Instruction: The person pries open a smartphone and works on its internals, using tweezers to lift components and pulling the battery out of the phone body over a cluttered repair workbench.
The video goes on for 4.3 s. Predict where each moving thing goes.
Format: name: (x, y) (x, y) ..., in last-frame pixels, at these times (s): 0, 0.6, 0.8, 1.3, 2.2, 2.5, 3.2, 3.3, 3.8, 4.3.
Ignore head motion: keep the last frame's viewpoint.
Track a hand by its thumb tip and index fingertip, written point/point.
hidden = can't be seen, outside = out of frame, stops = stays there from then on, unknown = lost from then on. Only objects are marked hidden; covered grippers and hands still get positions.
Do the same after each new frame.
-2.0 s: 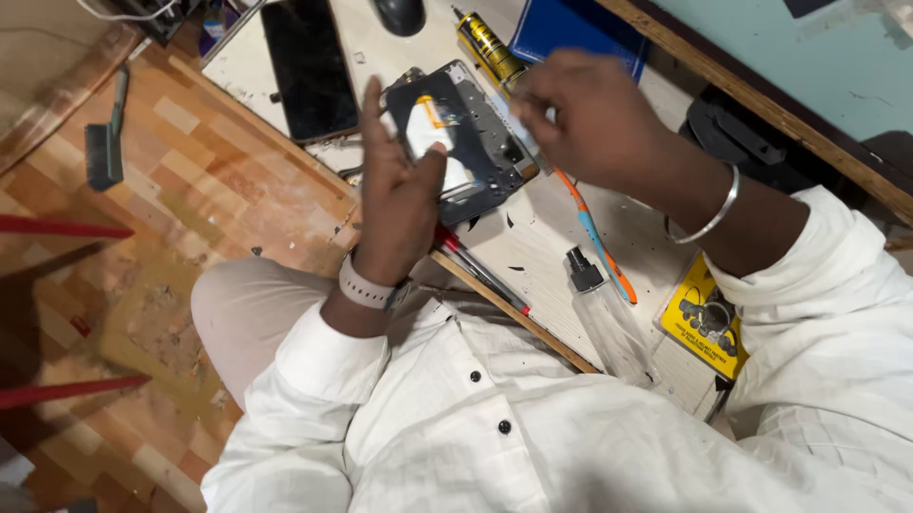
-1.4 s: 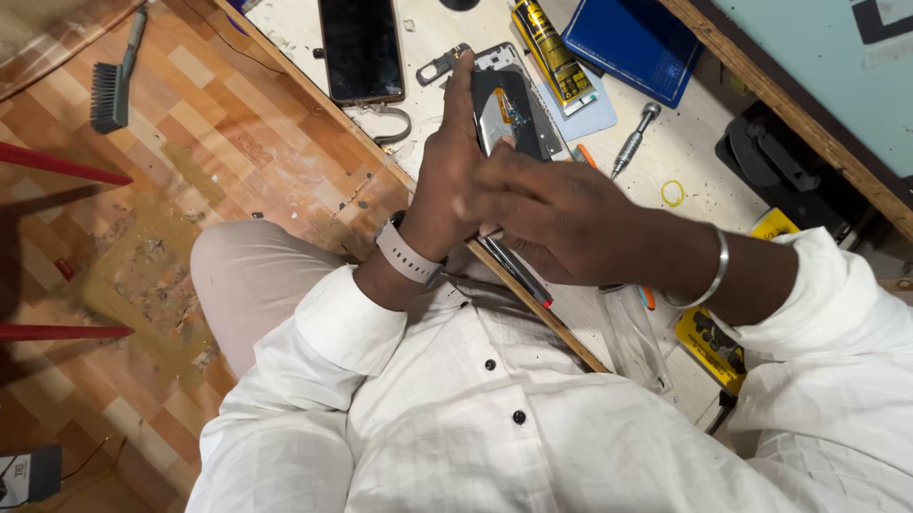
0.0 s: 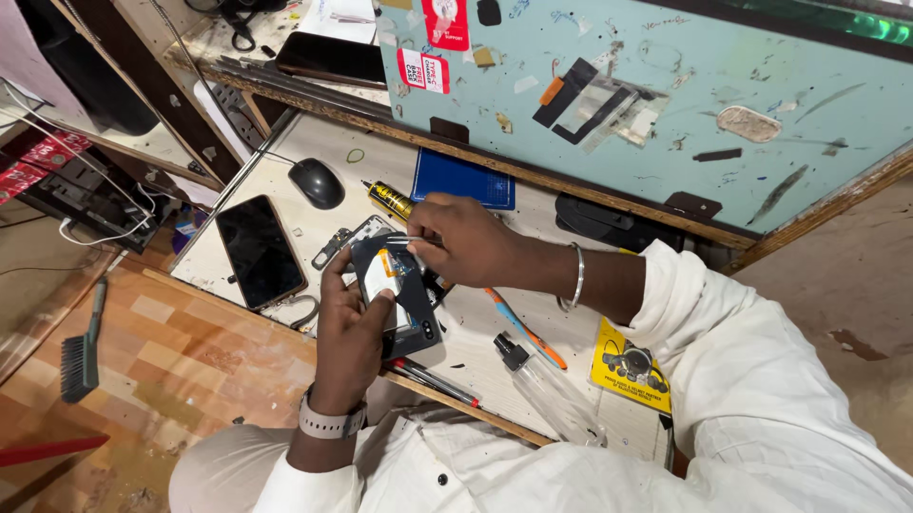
smartphone with broken black back and exposed battery: (395, 295) (417, 285) stops
metal tweezers: (404, 241) (428, 244) (426, 249) (425, 260) (418, 264) (413, 266) stops
left hand: (389, 297)/(356, 249) (416, 292)/(379, 239) stops
right hand: (416, 252)/(418, 238) (433, 251)/(426, 237) (430, 256)/(425, 244) (432, 267)/(425, 252) (423, 274)/(420, 260) (418, 278)/(418, 262) (419, 273)/(421, 260) (419, 272)/(420, 258) (419, 276)/(416, 264) (422, 274)/(424, 264)

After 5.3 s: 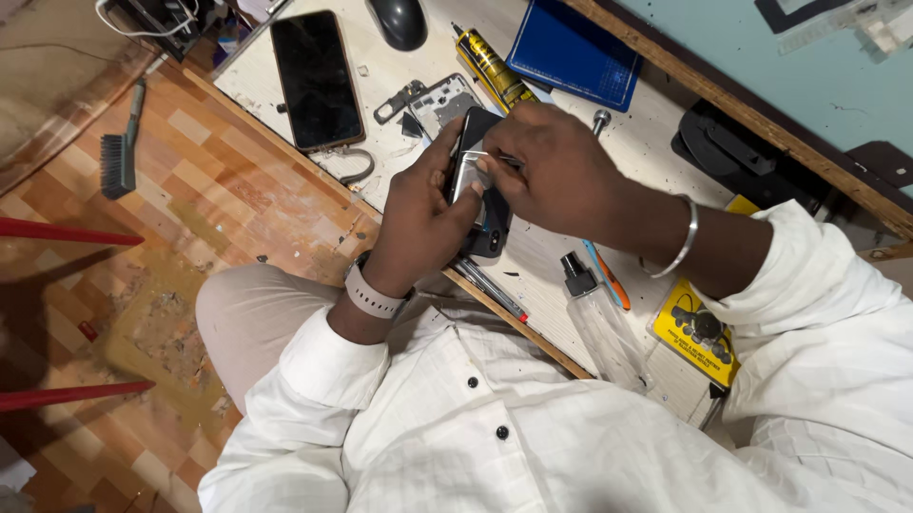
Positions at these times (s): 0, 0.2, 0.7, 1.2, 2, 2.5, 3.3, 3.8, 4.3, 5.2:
smartphone with broken black back and exposed battery: (478, 182) (474, 175) (477, 177) (476, 177) (476, 174) (472, 167) (474, 172) (479, 171) (467, 155) (469, 151)
metal tweezers: (481, 157) (475, 151) (477, 155) (475, 159) (467, 148) (467, 148) (468, 148) (469, 144) (487, 138) (475, 134)
left hand: (478, 186)/(462, 113) (473, 182)/(455, 108) (475, 186)/(456, 114) (473, 182)/(453, 111) (474, 179)/(454, 108) (467, 172)/(433, 108) (472, 179)/(452, 105) (474, 179)/(466, 128) (460, 162)/(450, 115) (461, 158)/(467, 149)
right hand: (486, 168)/(496, 153) (477, 164)/(487, 149) (485, 164)/(491, 151) (482, 168)/(492, 154) (476, 160)/(486, 149) (473, 157)/(494, 151) (475, 159)/(492, 154) (476, 159)/(489, 150) (500, 155)/(519, 138) (483, 150)/(512, 140)

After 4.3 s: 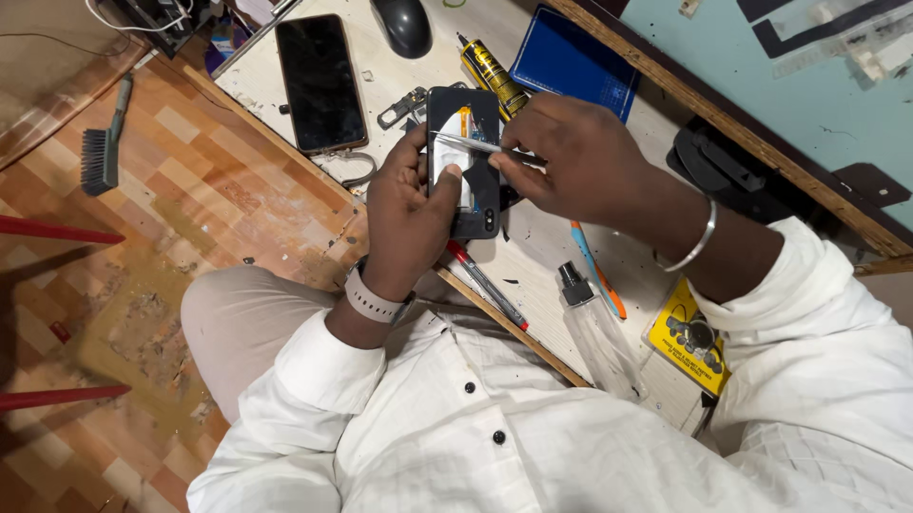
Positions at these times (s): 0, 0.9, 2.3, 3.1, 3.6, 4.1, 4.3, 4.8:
smartphone with broken black back and exposed battery: (464, 162) (466, 159) (468, 151) (471, 154) (466, 171) (465, 175) (457, 181) (417, 194)
metal tweezers: (485, 147) (474, 142) (466, 117) (469, 117) (466, 139) (467, 139) (455, 138) (424, 162)
left hand: (457, 169)/(448, 123) (458, 165)/(464, 157) (463, 158)/(456, 155) (446, 165)/(453, 140) (422, 162)/(459, 117) (425, 164)/(467, 121) (418, 169)/(457, 142) (377, 161)/(439, 161)
right hand: (497, 164)/(516, 148) (481, 159)/(509, 150) (466, 143)/(504, 150) (474, 145)/(489, 132) (468, 168)/(482, 154) (474, 174)/(486, 158) (466, 179)/(473, 158) (435, 192)/(454, 176)

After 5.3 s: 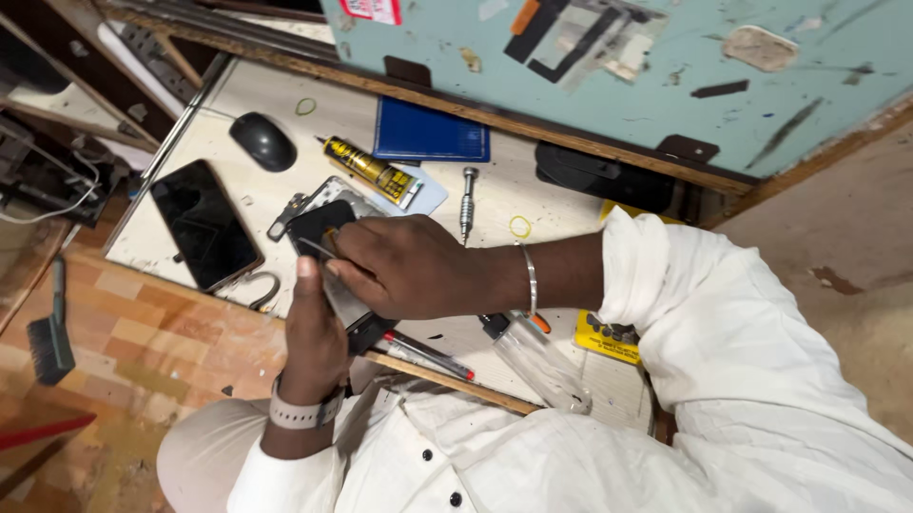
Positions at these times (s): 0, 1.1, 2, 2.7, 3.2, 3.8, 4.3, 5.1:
smartphone with broken black back and exposed battery: (340, 278) (355, 267) (365, 272) (374, 272) (395, 303) stops
metal tweezers: (320, 249) (334, 234) (328, 229) (364, 257) (395, 283) (390, 268) (396, 293) (396, 289)
left hand: (298, 265)/(349, 243) (314, 252)/(378, 255) (332, 252)/(380, 260) (342, 248)/(403, 250) (383, 253)/(430, 290) stops
right hand: (337, 274)/(352, 260) (346, 259)/(370, 257) (356, 264)/(369, 259) (375, 219)/(372, 189) (428, 263)/(388, 240) (414, 240)/(399, 238) (409, 238)/(392, 238) (412, 227)/(401, 231)

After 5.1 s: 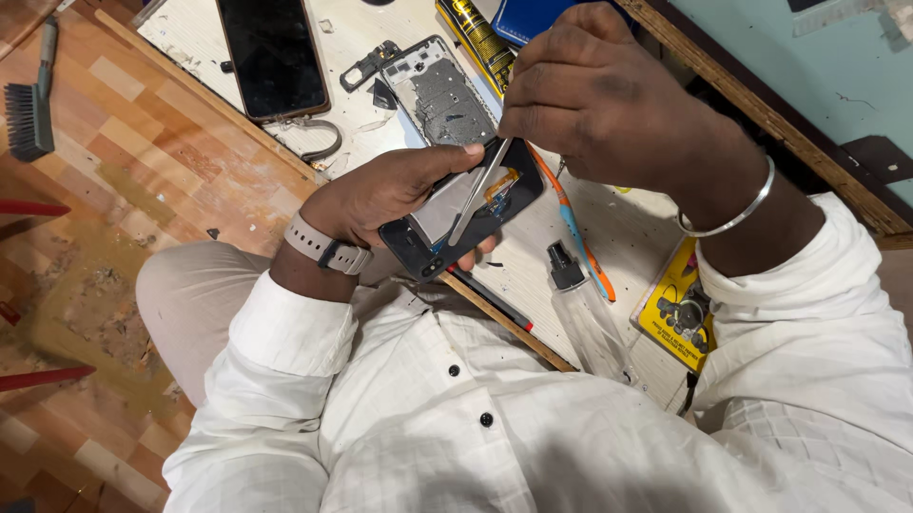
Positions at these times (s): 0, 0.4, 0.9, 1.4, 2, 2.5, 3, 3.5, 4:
smartphone with broken black back and exposed battery: (462, 208) (462, 210) (463, 212) (460, 205) (460, 206) (443, 142) (455, 161) stops
metal tweezers: (479, 192) (481, 196) (488, 198) (494, 177) (490, 188) (529, 222) stops
broken piece of black back cover: hidden hidden hidden hidden hidden hidden (485, 98) (472, 94) (466, 90)
left hand: (475, 147)/(503, 205) (477, 150)/(505, 210) (487, 154)/(494, 231) (475, 146)/(499, 203) (475, 144)/(497, 215) (403, 79)/(482, 117) (440, 104)/(499, 149) (444, 102)/(497, 158) (440, 95)/(495, 155)
right hand: (520, 127)/(510, 127) (537, 125)/(512, 134) (540, 123)/(516, 138) (554, 110)/(531, 118) (514, 147)/(502, 151) (459, 168)/(481, 116) (467, 132)/(484, 79) (472, 119)/(481, 82) (478, 112)/(478, 77)

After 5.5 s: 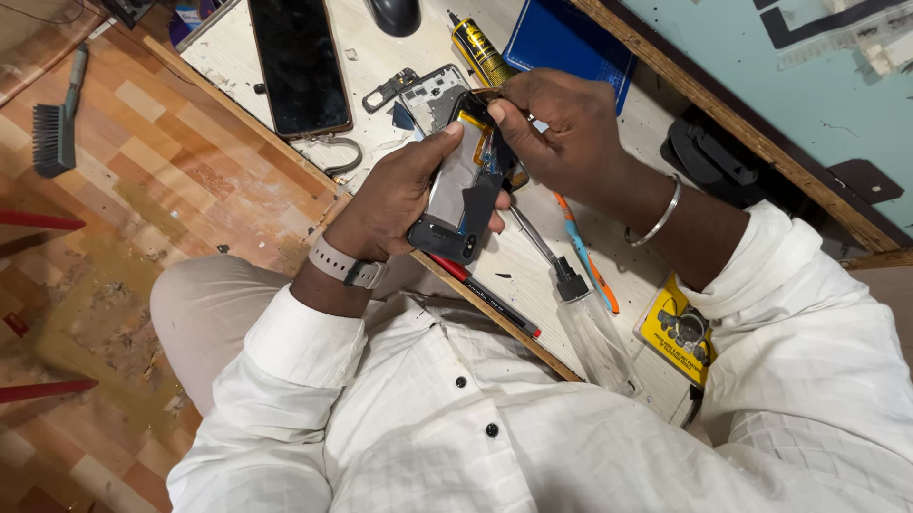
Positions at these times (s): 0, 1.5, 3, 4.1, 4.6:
smartphone with broken black back and exposed battery: (461, 181) (462, 178) (463, 178) (460, 178) (376, 134)
broken piece of black back cover: (488, 97) (497, 66) (493, 86) (521, 62) (489, 145)
left hand: (448, 123)/(499, 163) (438, 117)/(500, 149) (448, 121)/(493, 157) (436, 117)/(491, 148) (311, 95)/(398, 79)
right hand: (493, 109)/(499, 106) (507, 85)/(498, 104) (473, 106)/(483, 93) (506, 82)/(501, 78) (484, 164)/(490, 141)

